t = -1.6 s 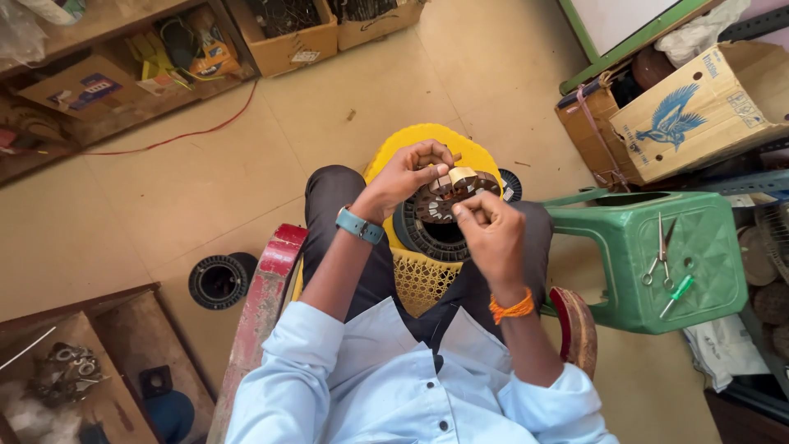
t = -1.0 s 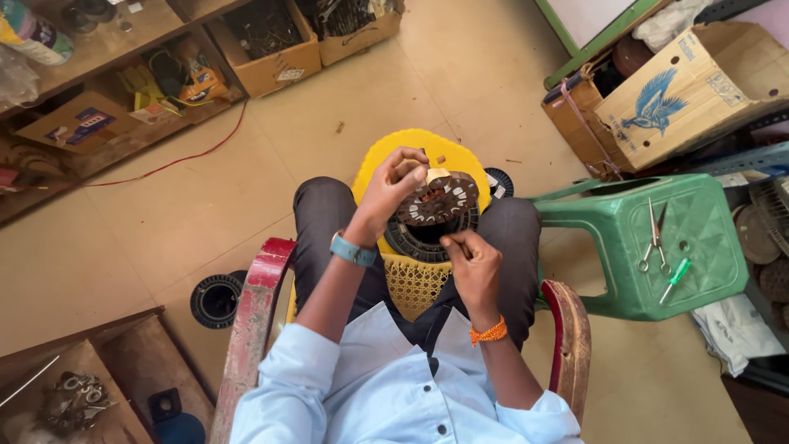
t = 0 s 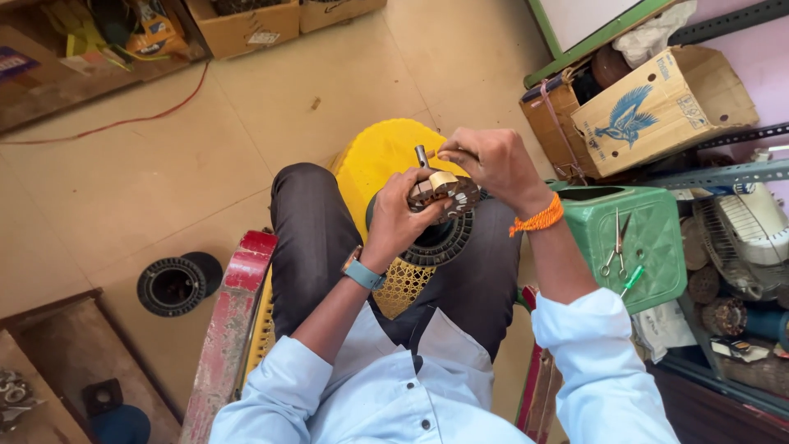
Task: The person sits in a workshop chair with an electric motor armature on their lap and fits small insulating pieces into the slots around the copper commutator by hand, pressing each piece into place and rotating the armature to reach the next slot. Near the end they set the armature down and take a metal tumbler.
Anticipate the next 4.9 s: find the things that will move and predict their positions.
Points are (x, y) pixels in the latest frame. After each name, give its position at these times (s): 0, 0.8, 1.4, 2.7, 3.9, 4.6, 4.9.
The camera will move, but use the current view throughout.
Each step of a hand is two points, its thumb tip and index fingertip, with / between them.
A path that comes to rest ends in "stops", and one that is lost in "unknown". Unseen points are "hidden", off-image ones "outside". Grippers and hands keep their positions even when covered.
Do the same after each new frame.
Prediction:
round slotted motor armature with metal shaft: (445, 195) (427, 193) (429, 190) (444, 188) (421, 184) stops
left hand: (450, 203)/(433, 178) (419, 169)/(422, 166) (433, 196)/(415, 169) (433, 194)/(427, 167) (416, 148)/(420, 144) (417, 180)/(404, 150) (417, 175)/(399, 136)
right hand: (443, 153)/(450, 149) (443, 192)/(449, 195) (453, 220)/(452, 227) (426, 148)/(430, 140) (440, 172)/(445, 175) (431, 207)/(435, 214) (433, 216)/(436, 224)

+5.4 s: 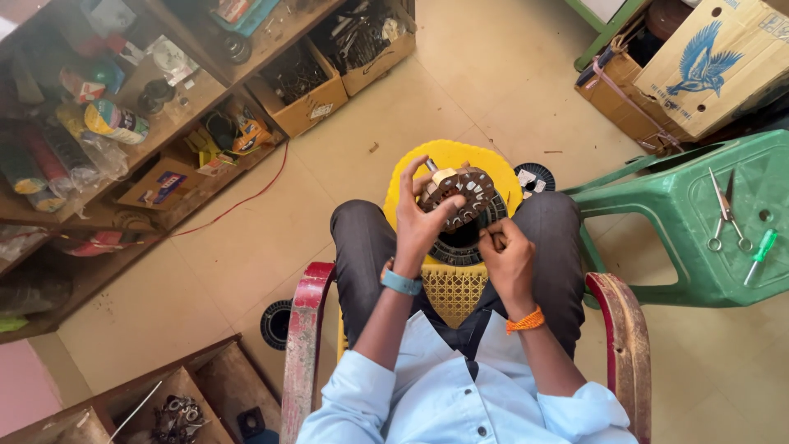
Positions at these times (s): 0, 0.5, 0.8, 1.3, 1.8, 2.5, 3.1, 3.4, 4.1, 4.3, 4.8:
round slotted motor armature with metal shaft: (459, 196) (461, 193) (465, 191) (473, 196) (471, 202) (469, 199) (470, 192) (470, 192) (477, 194) (471, 199) (468, 197)
left hand: (460, 200)/(425, 160) (459, 197)/(439, 180) (464, 197)/(442, 180) (472, 203)/(450, 187) (429, 176)/(433, 161) (444, 190)/(451, 181) (474, 196)/(453, 179) (474, 195)/(450, 182) (481, 208)/(454, 187) (438, 184)/(436, 171) (445, 183)/(450, 177)
right hand: (483, 232)/(487, 237) (524, 170)/(527, 171) (471, 138)/(479, 134) (452, 144)/(460, 140) (435, 154)/(440, 146) (479, 216)/(480, 219) (518, 211)/(517, 212) (487, 161)/(485, 154) (452, 149)/(456, 142) (444, 151)/(448, 143) (472, 177)/(477, 173)

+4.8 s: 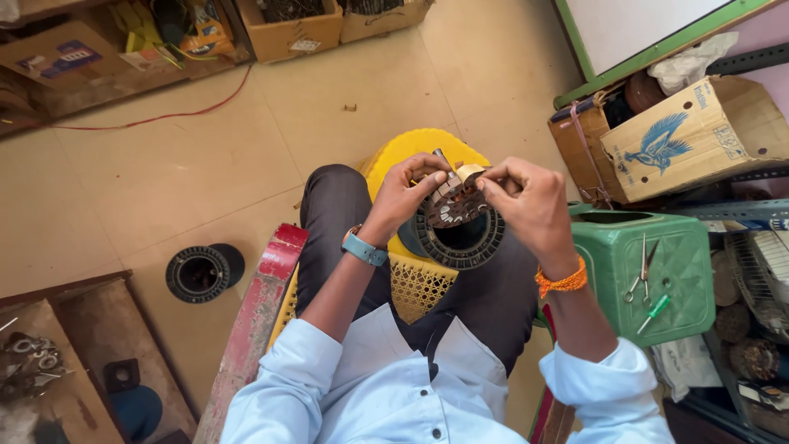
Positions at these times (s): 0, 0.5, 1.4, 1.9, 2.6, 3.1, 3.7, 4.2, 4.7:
round slotted motor armature with metal shaft: (460, 197) (457, 193) (465, 190) (470, 192) (456, 198) (465, 192) (451, 192) (444, 192) (443, 193)
left hand: (443, 176)/(448, 172) (431, 176)/(441, 172) (462, 191)/(445, 173) (468, 204)/(458, 167) (466, 205)/(459, 171) (449, 164)/(455, 182) (436, 173)/(440, 177) (411, 166)/(413, 169) (412, 164)/(426, 162)
right hand: (483, 182)/(488, 180) (469, 211)/(469, 213) (481, 152)/(491, 151) (461, 151)/(467, 141) (461, 172)/(470, 168) (471, 212)/(473, 215) (455, 212)/(455, 212) (454, 216)/(458, 223) (458, 220)/(462, 227)

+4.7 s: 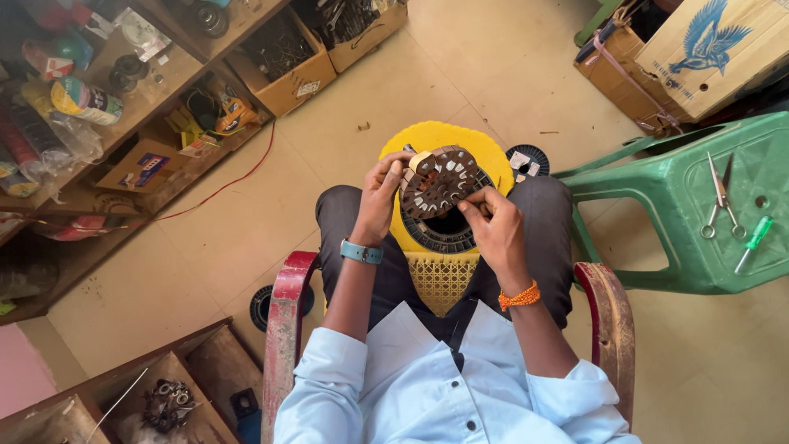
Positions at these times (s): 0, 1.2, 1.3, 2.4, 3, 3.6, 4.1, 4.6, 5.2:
round slotted motor armature with metal shaft: (439, 181) (443, 176) (445, 176) (457, 178) (444, 173) (445, 170) (442, 170) (460, 192) (463, 202)
left hand: (399, 164)/(414, 158) (448, 178)/(421, 155) (447, 177)/(426, 167) (456, 186)/(443, 161) (409, 180)/(422, 159) (413, 166)/(425, 164) (445, 169)/(422, 142) (465, 204)/(429, 140) (467, 212)/(427, 155)
right hand: (462, 203)/(469, 208) (519, 207)/(511, 206) (528, 173)/(521, 174) (414, 128)/(412, 129) (450, 177)/(447, 171) (473, 189)/(468, 188) (497, 219)/(496, 216) (492, 238)/(481, 229) (499, 251)/(494, 254)

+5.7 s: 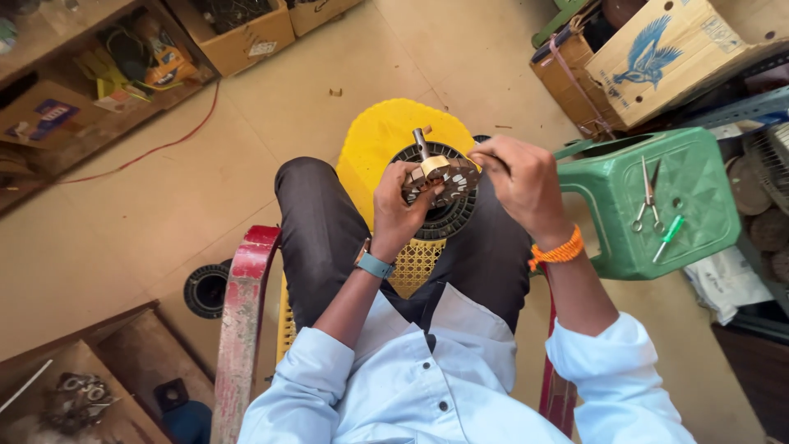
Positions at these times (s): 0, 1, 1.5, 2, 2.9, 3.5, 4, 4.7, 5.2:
round slotted motor armature with metal shaft: (441, 179) (443, 175) (444, 183) (430, 185) (421, 180) (425, 176) (432, 183) (440, 186) (434, 180)
left hand: (439, 189)/(423, 172) (438, 144)/(447, 125) (418, 166)/(405, 149) (416, 176)/(423, 166) (438, 181)/(423, 160) (436, 181)/(415, 168) (439, 190)/(419, 177) (426, 173)/(423, 158) (436, 189)/(422, 159)
right hand: (479, 154)/(481, 150) (437, 124)/(443, 116) (413, 123)/(418, 115) (460, 161)/(465, 159) (455, 211)/(455, 213) (472, 135)/(476, 131) (423, 126)/(427, 118) (415, 128)/(424, 120) (467, 186)/(474, 184)

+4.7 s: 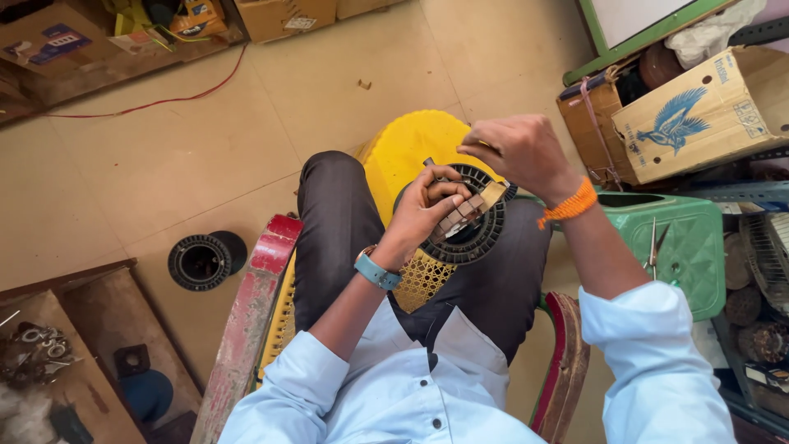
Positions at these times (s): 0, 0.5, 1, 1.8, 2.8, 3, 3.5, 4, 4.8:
left hand: (460, 195)/(458, 178) (471, 215)/(460, 181) (466, 207)/(453, 181) (472, 203)/(456, 191) (476, 211)/(458, 199) (479, 215)/(463, 195) (456, 191)/(453, 182) (475, 203)/(460, 192) (480, 204)/(463, 184)
right hand: (463, 150)/(473, 144) (502, 218)/(509, 217) (468, 234)/(473, 238) (505, 151)/(509, 147) (479, 161)/(486, 155) (459, 159)/(463, 154) (483, 185)/(493, 179) (478, 237)/(482, 244) (492, 153)/(497, 152)

